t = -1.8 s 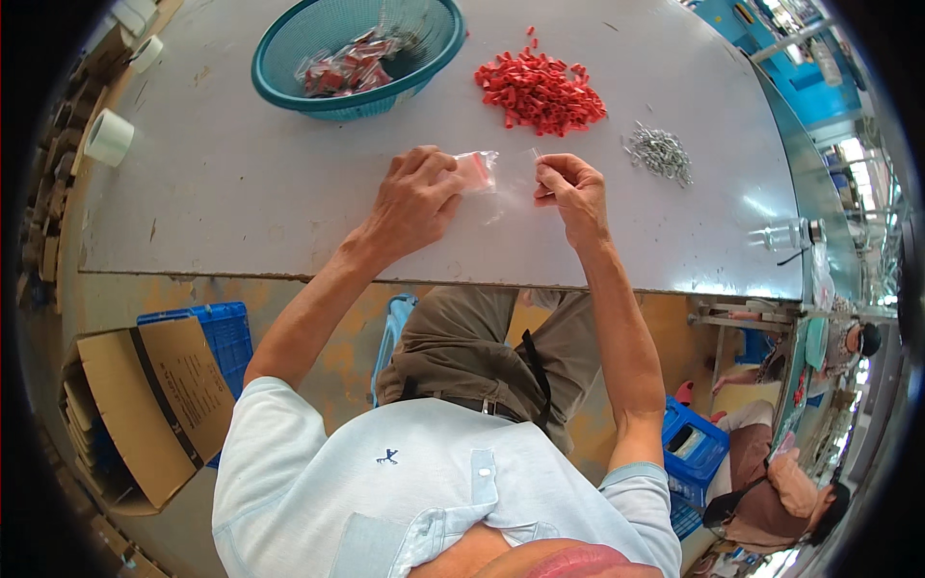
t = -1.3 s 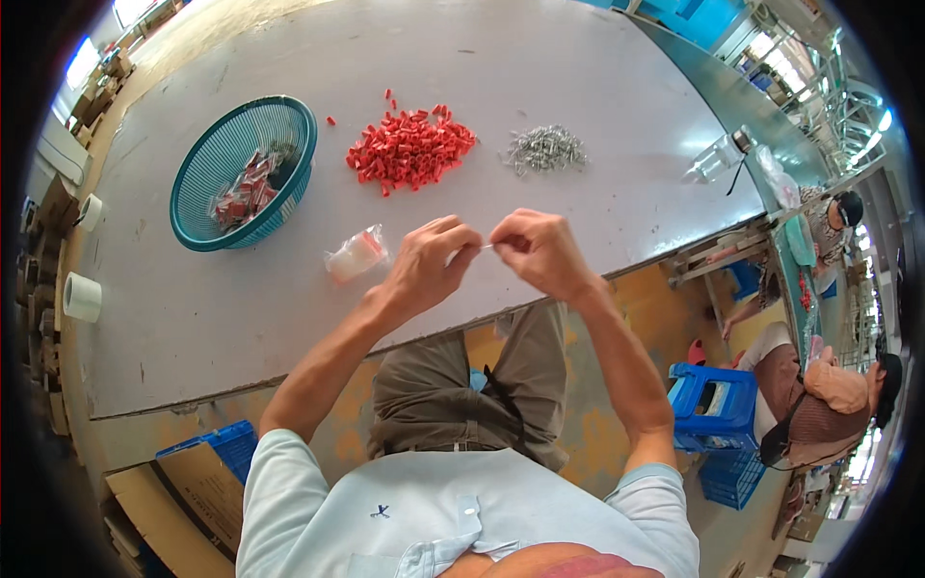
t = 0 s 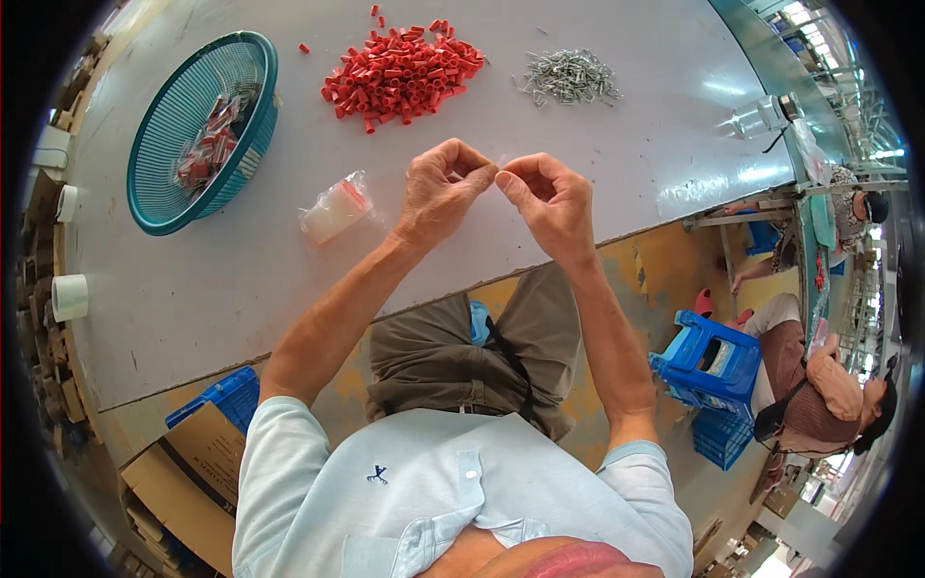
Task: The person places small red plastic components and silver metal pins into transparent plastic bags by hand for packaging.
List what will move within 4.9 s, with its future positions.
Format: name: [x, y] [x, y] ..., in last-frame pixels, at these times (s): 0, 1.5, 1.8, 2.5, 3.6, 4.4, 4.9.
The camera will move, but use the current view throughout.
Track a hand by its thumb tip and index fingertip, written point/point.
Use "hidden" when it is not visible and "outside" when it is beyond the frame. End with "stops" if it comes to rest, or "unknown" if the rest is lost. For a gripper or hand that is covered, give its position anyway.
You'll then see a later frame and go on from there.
small clear zip bag: [500, 166] [485, 158] [489, 166] [492, 156] [490, 150] stops
pinch of silver metal pins: hidden hidden hidden hidden [551, 102] [487, 150] [490, 151]
left hand: [492, 170]/[486, 169] [478, 162]/[477, 164] [480, 161]/[480, 162] [478, 157]/[476, 154] [477, 148]/[473, 145] [471, 144]/[466, 140] [483, 152]/[481, 146]
right hand: [501, 174]/[506, 175] [490, 176]/[499, 180] [512, 167]/[514, 164] [542, 104]/[537, 101] [556, 113]/[561, 113] [495, 150]/[494, 144] [498, 145]/[504, 148]

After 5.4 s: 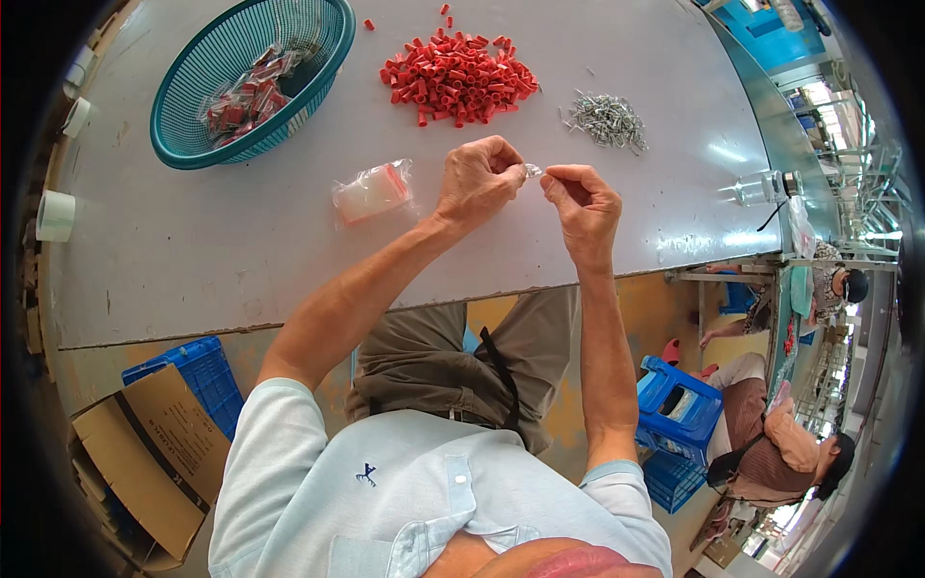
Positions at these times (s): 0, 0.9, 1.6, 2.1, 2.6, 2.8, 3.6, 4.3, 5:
small clear zip bag: [533, 172] [542, 177] [543, 179] [539, 187] [511, 148] [511, 144] [525, 162] [518, 155] [528, 165]
left hand: [521, 169]/[518, 168] [530, 177]/[528, 177] [533, 178]/[534, 178] [528, 183]/[529, 178] [501, 145]/[500, 141] [502, 142]/[501, 138] [517, 162]/[519, 159] [509, 158]/[506, 155] [519, 165]/[517, 161]
right hand: [544, 175]/[550, 170] [543, 179]/[549, 177] [545, 183]/[555, 174] [543, 189]/[546, 190] [513, 119]/[516, 101] [509, 119]/[512, 108] [531, 159]/[528, 153] [531, 149]/[530, 148] [507, 121]/[508, 112]

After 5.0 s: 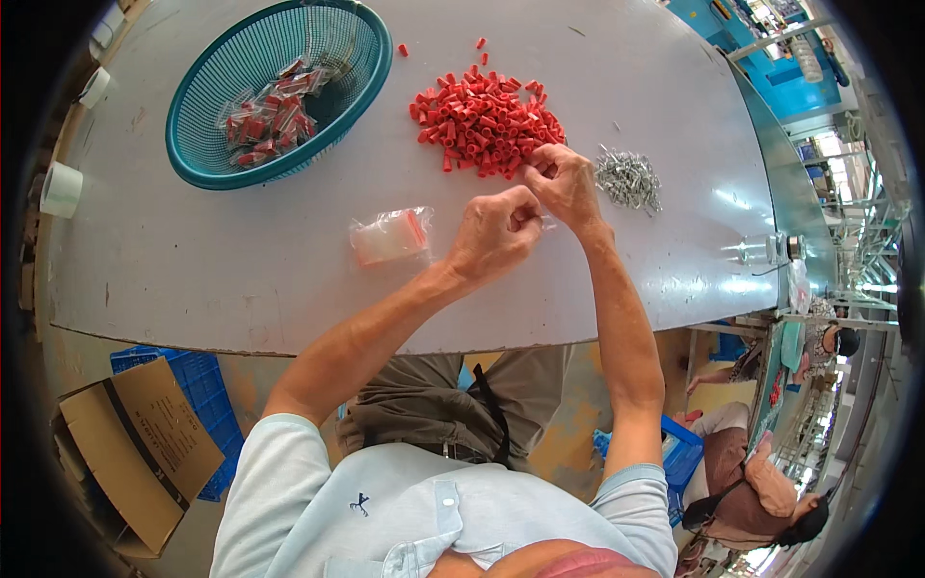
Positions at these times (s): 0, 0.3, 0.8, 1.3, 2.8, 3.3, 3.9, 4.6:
small clear zip bag: [546, 223] [535, 209] [548, 224] [546, 229] [527, 257] [524, 253] [525, 257] [520, 246]
small red plastic cap: hidden [563, 195] [551, 227] [547, 228] [527, 259] [525, 258] [524, 263] [520, 248]
left hand: [538, 221]/[535, 216] [527, 206]/[522, 203] [539, 223]/[540, 220] [539, 223]/[538, 223] [526, 242]/[528, 242] [520, 236]/[519, 233] [516, 233]/[515, 234] [519, 223]/[516, 227]
right hand: [530, 169]/[531, 160] [563, 203]/[568, 202] [557, 226]/[556, 223] [571, 237]/[572, 231] [544, 251]/[539, 245] [544, 251]/[541, 248] [538, 255]/[537, 256] [535, 246]/[531, 241]

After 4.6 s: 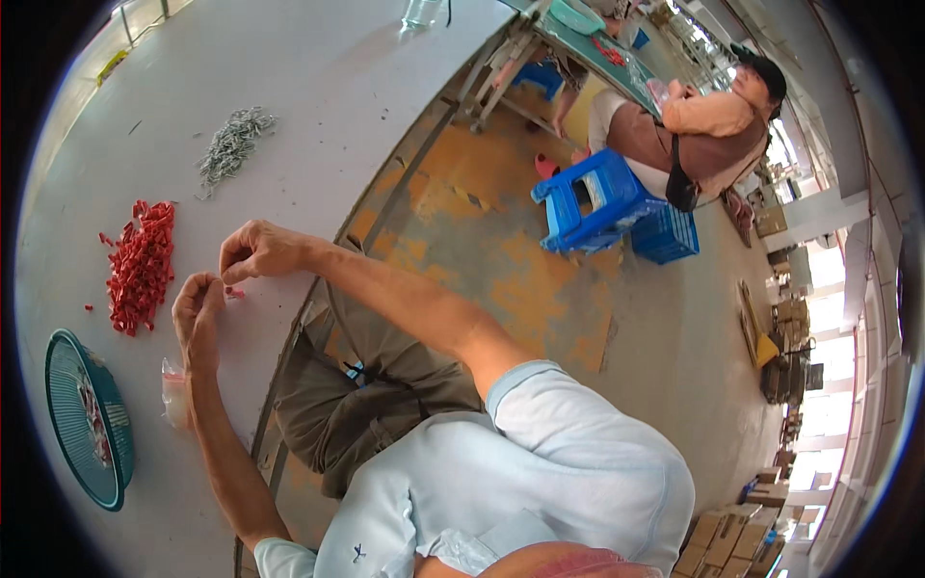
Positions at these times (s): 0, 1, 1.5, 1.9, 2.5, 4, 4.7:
small clear zip bag: [231, 292] [121, 331] hidden hidden hidden hidden hidden
small clear zip bag: hidden hidden hidden hidden [191, 366] [228, 294] [231, 273]
left hand: [216, 283]/[219, 286] [256, 289]/[255, 292] [177, 418]/[164, 411] [188, 407]/[177, 398] [200, 397]/[184, 391] [225, 301]/[222, 294] [231, 290]/[230, 292]
right hand: [230, 282]/[229, 281] [97, 337]/[101, 334] [193, 359]/[187, 368] [187, 366]/[181, 362] [192, 363]/[196, 357] [232, 283]/[231, 284] [237, 255]/[228, 245]

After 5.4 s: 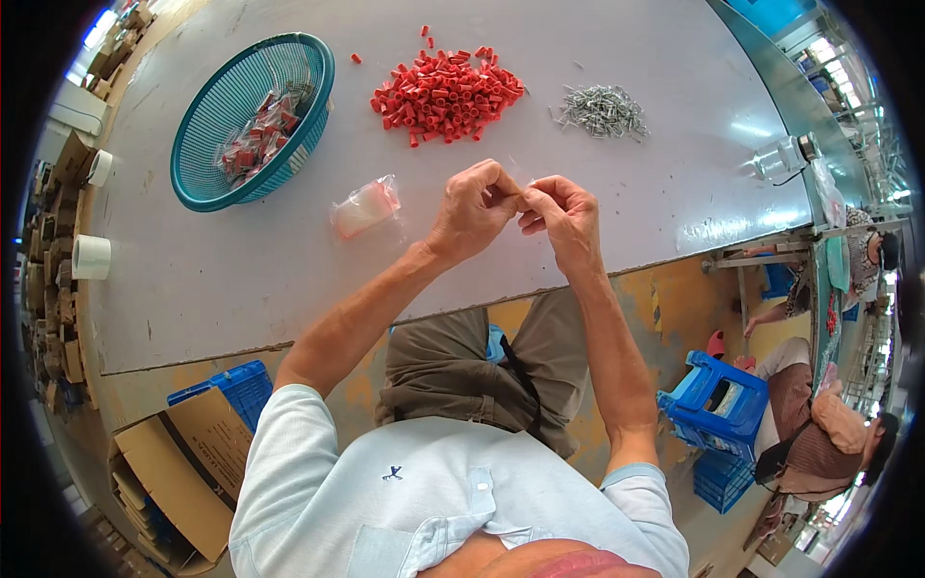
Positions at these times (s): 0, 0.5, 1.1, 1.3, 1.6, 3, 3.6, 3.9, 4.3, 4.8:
small clear zip bag: [517, 179] [524, 178] [535, 194] [539, 196] [535, 198] [531, 209] [525, 190] [534, 193] [537, 184] [534, 184]
left hand: [521, 196]/[510, 196] [519, 194]/[513, 191] [526, 202]/[522, 198] [530, 204]/[529, 199] [528, 205]/[527, 204] [533, 210]/[523, 206] [517, 191]/[509, 188] stops
right hand: [528, 188]/[522, 190] [538, 191]/[533, 194] [547, 191]/[541, 192] [548, 193]/[542, 197] [544, 195]/[539, 198] [544, 201]/[533, 201] [528, 202]/[531, 201] [530, 205]/[531, 201] [641, 169]/[640, 159] [615, 112]/[620, 96]

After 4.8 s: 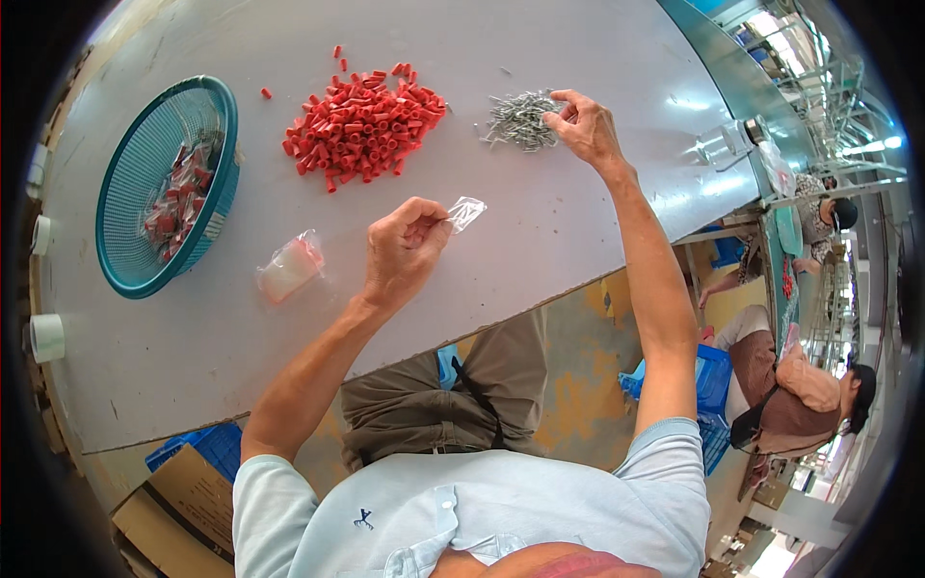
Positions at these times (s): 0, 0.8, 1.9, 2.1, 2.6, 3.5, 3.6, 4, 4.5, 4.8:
small clear zip bag: [464, 214] [467, 211] [463, 204] [459, 203] [458, 202] [444, 199] [444, 197] [451, 206] [453, 212] [462, 211]
pinch of silver metal pins: hidden hidden [519, 127] [519, 128] [510, 133] [453, 214] [452, 209] [455, 209] stops
left hand: [447, 223]/[445, 219] [450, 223]/[448, 217] [446, 216]/[444, 209] [445, 216]/[442, 210] [443, 213]/[441, 205] [434, 205]/[430, 202] [437, 208]/[433, 205] [448, 215]/[447, 211] stops
right hand: [548, 117]/[553, 99] [518, 131]/[523, 121] [521, 125]/[518, 121] [520, 127]/[519, 124] [518, 132]/[517, 125] [462, 212]/[460, 206] [464, 207]/[462, 203] [460, 204]/[462, 202] [463, 208]/[464, 208] [475, 212]/[476, 194]

